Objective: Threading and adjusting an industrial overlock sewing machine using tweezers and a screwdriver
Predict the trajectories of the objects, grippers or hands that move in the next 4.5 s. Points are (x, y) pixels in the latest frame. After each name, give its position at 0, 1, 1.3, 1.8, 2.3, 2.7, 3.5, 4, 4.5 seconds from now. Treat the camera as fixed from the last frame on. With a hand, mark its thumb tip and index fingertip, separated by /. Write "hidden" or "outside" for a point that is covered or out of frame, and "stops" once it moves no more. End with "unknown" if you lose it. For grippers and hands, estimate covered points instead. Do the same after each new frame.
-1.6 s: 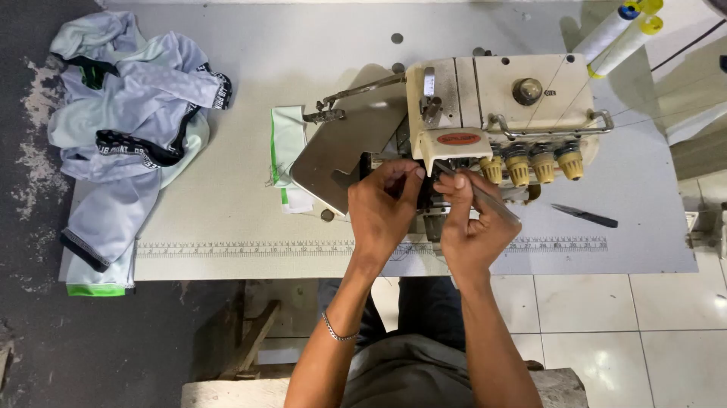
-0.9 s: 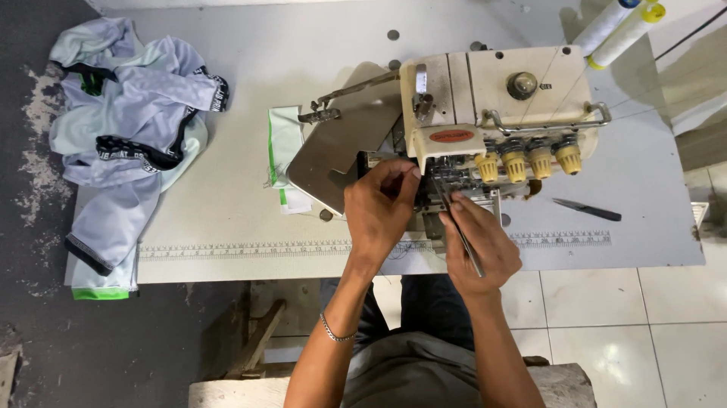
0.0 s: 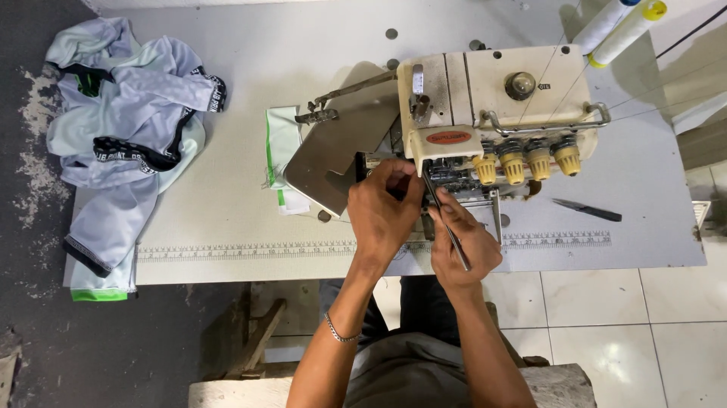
metal tweezers: (448, 224) (475, 212) (469, 201) (484, 194) (503, 242) (493, 229) (482, 230) (488, 228) (501, 226)
left hand: (417, 178)/(414, 174) (416, 175)/(413, 173) (416, 174)/(411, 171) (410, 175)/(407, 171) (393, 180)/(398, 184) (423, 256)/(424, 251) (438, 231)/(434, 238) (446, 231)/(443, 235) (413, 224)/(412, 225)
right hand: (427, 205)/(439, 205) (452, 191)/(462, 190) (455, 183)/(457, 179) (473, 182)/(474, 184) (515, 260)/(500, 238) (452, 242)/(464, 223) (448, 242)/(452, 245) (460, 235)/(458, 244) (496, 243)/(479, 230)

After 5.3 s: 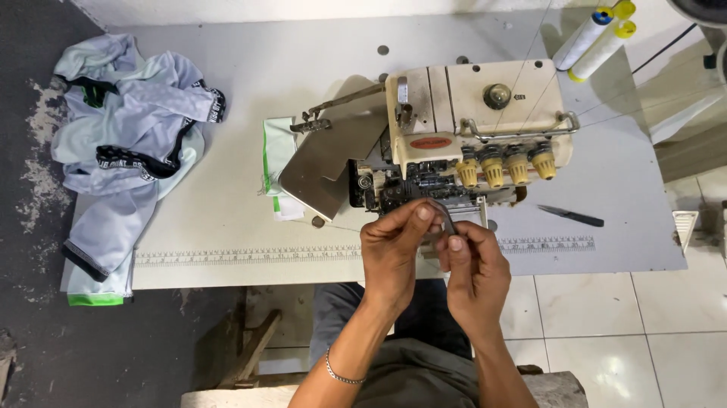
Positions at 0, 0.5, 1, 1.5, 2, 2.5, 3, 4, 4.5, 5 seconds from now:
metal tweezers: (446, 221) (444, 221) (447, 226) (451, 226) (443, 221) (437, 234) (440, 216) (439, 183) stops
left hand: (429, 211)/(436, 205) (433, 211)/(435, 202) (433, 214)/(433, 204) (439, 213)/(436, 201) (376, 209)/(384, 209) (409, 208)/(417, 221) (390, 197)/(406, 191) (384, 184)/(379, 181) stops
right hand: (457, 238)/(452, 230) (453, 241)/(450, 231) (456, 240)/(451, 232) (458, 239)/(454, 234) (460, 243)/(467, 233) (448, 248)/(459, 235) (470, 229)/(462, 227) (462, 194)/(453, 189) stops

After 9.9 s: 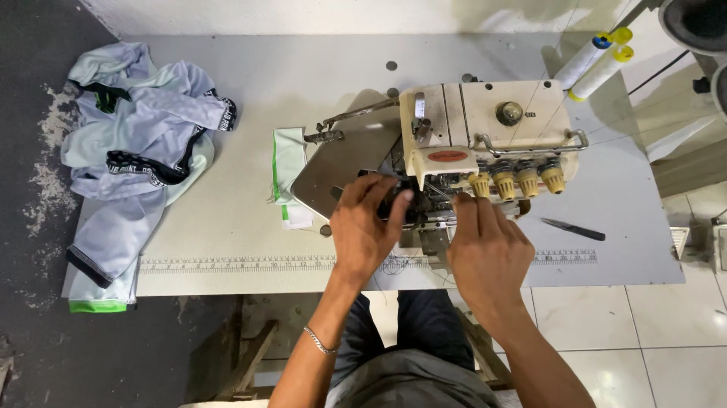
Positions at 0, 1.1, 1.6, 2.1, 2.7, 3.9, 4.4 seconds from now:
metal tweezers: (442, 193) (435, 196) (426, 204) (450, 204) (435, 197) (430, 200) (442, 194)
left hand: (409, 194)/(396, 185) (413, 196)/(411, 195) (385, 190)/(397, 177) (393, 183)/(407, 175) (407, 190)/(402, 169) (371, 179)/(376, 167) (408, 186)/(407, 179)
right hand: (470, 208)/(458, 199) (460, 213)/(443, 201) (446, 213)/(441, 210) (468, 214)/(466, 211) (449, 205)/(446, 198) (450, 210)/(445, 208) (459, 208)/(454, 199)

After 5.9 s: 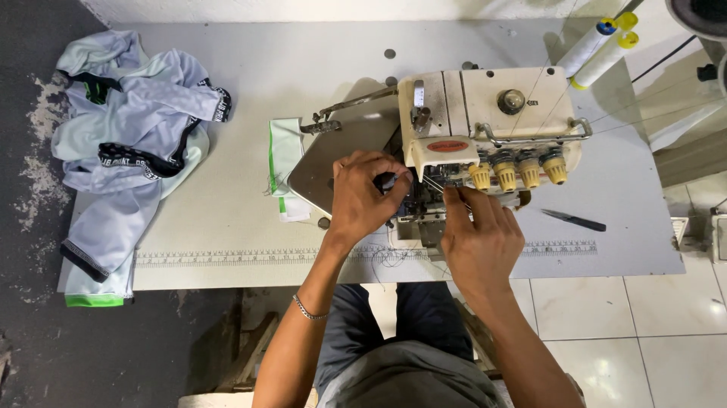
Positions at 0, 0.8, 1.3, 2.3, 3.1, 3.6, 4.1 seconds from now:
metal tweezers: (436, 186) (422, 192) (439, 188) (445, 195) (450, 202) (462, 213) (444, 203)
left hand: (407, 178)/(407, 177) (381, 186)/(404, 183) (415, 174)/(410, 172) (400, 173)/(397, 170) (390, 184)/(375, 162) (352, 232)/(363, 217) (365, 265)/(372, 264)
right hand: (454, 194)/(444, 189) (443, 204)/(438, 203) (457, 197)/(453, 195) (457, 210)/(457, 200) (461, 219)/(460, 208) (449, 229)/(448, 221) (425, 201)/(430, 201)

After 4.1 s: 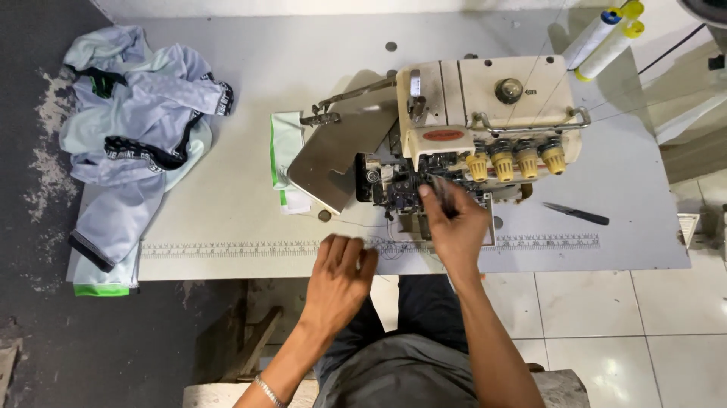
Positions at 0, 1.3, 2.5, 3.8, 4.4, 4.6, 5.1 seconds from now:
metal tweezers: (443, 194) hidden (590, 111) hidden (571, 93) (574, 91) hidden
left hand: (364, 255)/(371, 255) (398, 176)/(406, 177) (393, 210)/(407, 199) (416, 201)/(417, 205) (404, 194)/(417, 195) (403, 198)/(414, 198) (400, 185)/(411, 190)
right hand: (424, 192)/(429, 192) (442, 220)/(439, 223) (560, 128)/(557, 133) (573, 131)/(570, 126) (555, 126)/(552, 133) (559, 124)/(567, 125) (654, 149)/(614, 149)

